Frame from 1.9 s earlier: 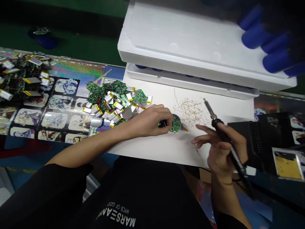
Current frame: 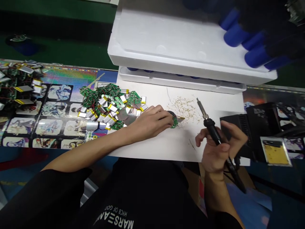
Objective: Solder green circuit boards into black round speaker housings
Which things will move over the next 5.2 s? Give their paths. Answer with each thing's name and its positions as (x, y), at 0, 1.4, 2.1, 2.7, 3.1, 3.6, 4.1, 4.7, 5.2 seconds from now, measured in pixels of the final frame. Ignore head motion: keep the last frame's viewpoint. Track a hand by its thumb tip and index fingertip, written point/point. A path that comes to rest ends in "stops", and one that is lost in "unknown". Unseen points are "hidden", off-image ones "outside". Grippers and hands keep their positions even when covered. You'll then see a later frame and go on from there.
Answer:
black soldering iron: (215, 136) (208, 154) (207, 156) (225, 159) (238, 151) (209, 126) (203, 122) (203, 124) (206, 124)
round black and blue speaker housing: (171, 118) (172, 117) (171, 118) (172, 118) (172, 118) (168, 122) (166, 128) (87, 44) hidden
green circuit board: (174, 121) (174, 120) (174, 120) (174, 121) (175, 121) (171, 123) (168, 129) (81, 34) hidden
left hand: (172, 125)/(171, 124) (173, 125)/(171, 124) (173, 125)/(171, 124) (172, 124)/(170, 124) (172, 125)/(171, 125) (167, 131)/(168, 129) (162, 139)/(163, 134) (95, 40)/(79, 37) outside
right hand: (218, 141)/(218, 124) (199, 147)/(201, 144) (196, 147)/(197, 147) (214, 151)/(216, 149) (231, 140)/(232, 141) (206, 121)/(205, 117) (197, 120)/(197, 115) (196, 123)/(201, 117) unknown

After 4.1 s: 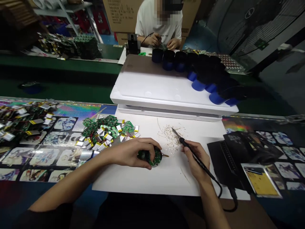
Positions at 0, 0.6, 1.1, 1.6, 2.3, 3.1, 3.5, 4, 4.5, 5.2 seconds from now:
black soldering iron: (190, 149) (191, 151) (193, 151) (195, 152) (196, 161) (184, 156) (215, 158) (188, 158) (172, 155) (175, 149)
round black and blue speaker housing: (153, 156) (97, 89) hidden hidden (78, 101) stops
green circuit board: (155, 156) (87, 78) hidden hidden (84, 100) stops
round black and blue speaker housing: (157, 55) (157, 55) (157, 55) (154, 50) (166, 161) (166, 161) (166, 161) (158, 147) (157, 146) (157, 146)
green circuit board: hidden hidden hidden hidden hidden (165, 143) (193, 148) (173, 150) (159, 148) (156, 150)
left hand: (151, 167)/(151, 162) (103, 89)/(93, 87) (129, 55)/(129, 50) (157, 55)/(152, 53) (142, 134)/(143, 130) (170, 141)/(158, 138) (164, 169)/(174, 147) (159, 142)/(158, 136) (159, 141)/(157, 141) (158, 147)/(159, 147)

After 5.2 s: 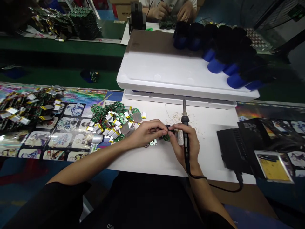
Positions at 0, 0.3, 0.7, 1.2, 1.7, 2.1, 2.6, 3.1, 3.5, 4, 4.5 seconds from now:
black soldering iron: (186, 135) (187, 136) (185, 140) (216, 145) (205, 150) (202, 147) (202, 148) (212, 145) (187, 141) (179, 139) (179, 143)
left hand: (168, 133)/(168, 134) (169, 134)/(167, 134) (167, 135)/(166, 136) (163, 136)/(164, 139) (163, 136)/(163, 139) (163, 136)/(163, 138) (163, 136)/(163, 138) (163, 136)/(163, 139) (164, 137)/(164, 139) stops
right hand: (171, 133)/(175, 127) (170, 134)/(175, 128) (171, 138)/(173, 132) (206, 141)/(208, 136) (194, 146)/(194, 143) (190, 143)/(191, 142) (191, 142)/(191, 142) (204, 140)/(206, 135) (173, 138)/(174, 132) (168, 137)/(168, 130) (169, 140)/(168, 133)

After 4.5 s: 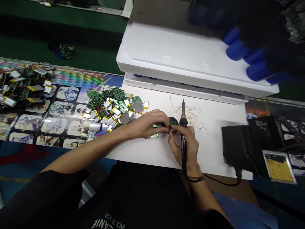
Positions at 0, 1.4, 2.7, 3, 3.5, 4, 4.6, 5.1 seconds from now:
black soldering iron: (183, 137) (200, 165) (204, 166) (220, 167) (222, 165) (222, 143) (203, 134) (205, 133)
round black and blue speaker housing: (172, 123) (173, 124) (172, 124) (172, 124) (173, 124) (171, 125) (152, 125) (97, 49)
green circuit board: (171, 127) (174, 126) (174, 127) (174, 127) (174, 127) (173, 126) (154, 128) (91, 39)
left hand: (169, 131)/(169, 130) (170, 130)/(169, 130) (169, 130)/(169, 131) (169, 130)/(169, 130) (169, 130)/(169, 131) (169, 135)/(169, 131) (147, 136)/(144, 131) (100, 56)/(84, 54)
right hand: (172, 133)/(173, 126) (194, 158)/(193, 154) (196, 157)/(195, 154) (212, 159)/(214, 155) (216, 156)/(215, 154) (217, 136)/(219, 134) (199, 130)/(197, 123) (201, 129)/(198, 123)

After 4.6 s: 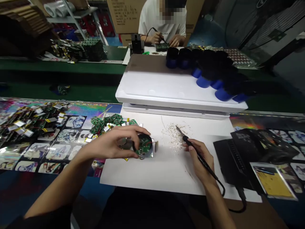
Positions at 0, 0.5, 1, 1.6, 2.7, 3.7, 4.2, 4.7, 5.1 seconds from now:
black soldering iron: (194, 150) (196, 150) (196, 149) (197, 151) (210, 164) (186, 156) (210, 153) (197, 153) (175, 157)
round black and blue speaker housing: (143, 144) (102, 92) (106, 88) (90, 95) stops
green circuit board: (144, 147) (98, 87) (102, 79) (88, 90) stops
round black and blue speaker housing: (172, 58) (172, 58) (172, 58) (170, 59) (168, 160) (168, 160) (167, 158) (160, 145) (161, 145)
green circuit board: hidden hidden hidden hidden hidden (163, 153) (189, 146) (179, 147) (160, 152)
left hand: (138, 155)/(135, 150) (104, 95)/(93, 93) (109, 82)/(104, 77) (173, 68)/(173, 60) (134, 128)/(135, 124) (161, 146)/(161, 150) (161, 166)/(177, 153) (160, 148)/(162, 148) (164, 145)/(159, 144)
right hand: (189, 146)/(188, 140) (191, 145)/(189, 140) (190, 148)/(193, 141) (193, 152)/(187, 145) (199, 153)/(196, 148) (161, 163)/(169, 152) (184, 153)/(197, 145) (177, 153)/(185, 144) (160, 158)/(162, 150)

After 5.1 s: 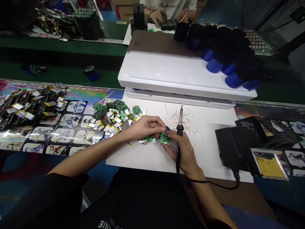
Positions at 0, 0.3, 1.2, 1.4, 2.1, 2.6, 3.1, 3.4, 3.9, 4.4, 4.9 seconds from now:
black soldering iron: (179, 142) (177, 139) (185, 135) (184, 135) (204, 142) (202, 151) (195, 150) (194, 150) (206, 152) (182, 142) (183, 135)
green circuit board: (164, 137) (162, 135) (162, 135) (161, 135) (164, 134) (164, 135) (164, 134) (164, 134) (164, 135) (164, 134) (166, 131)
left hand: (169, 131)/(164, 130) (166, 131)/(163, 131) (165, 129)/(164, 130) (165, 129)/(163, 129) (159, 133)/(159, 136) (159, 133)/(159, 136) (158, 133)/(159, 136) (159, 133)/(159, 136) (158, 133)/(159, 136) (159, 134)/(159, 136) (163, 134)/(165, 135)
right hand: (164, 143)/(167, 135) (163, 141)/(165, 131) (168, 130)/(174, 126) (166, 131)/(172, 126) (198, 142)/(205, 128) (196, 146)/(194, 142) (187, 148)/(186, 143) (186, 147)/(185, 143) (197, 147)/(198, 143) (166, 144)/(171, 133) (169, 137)/(170, 126)

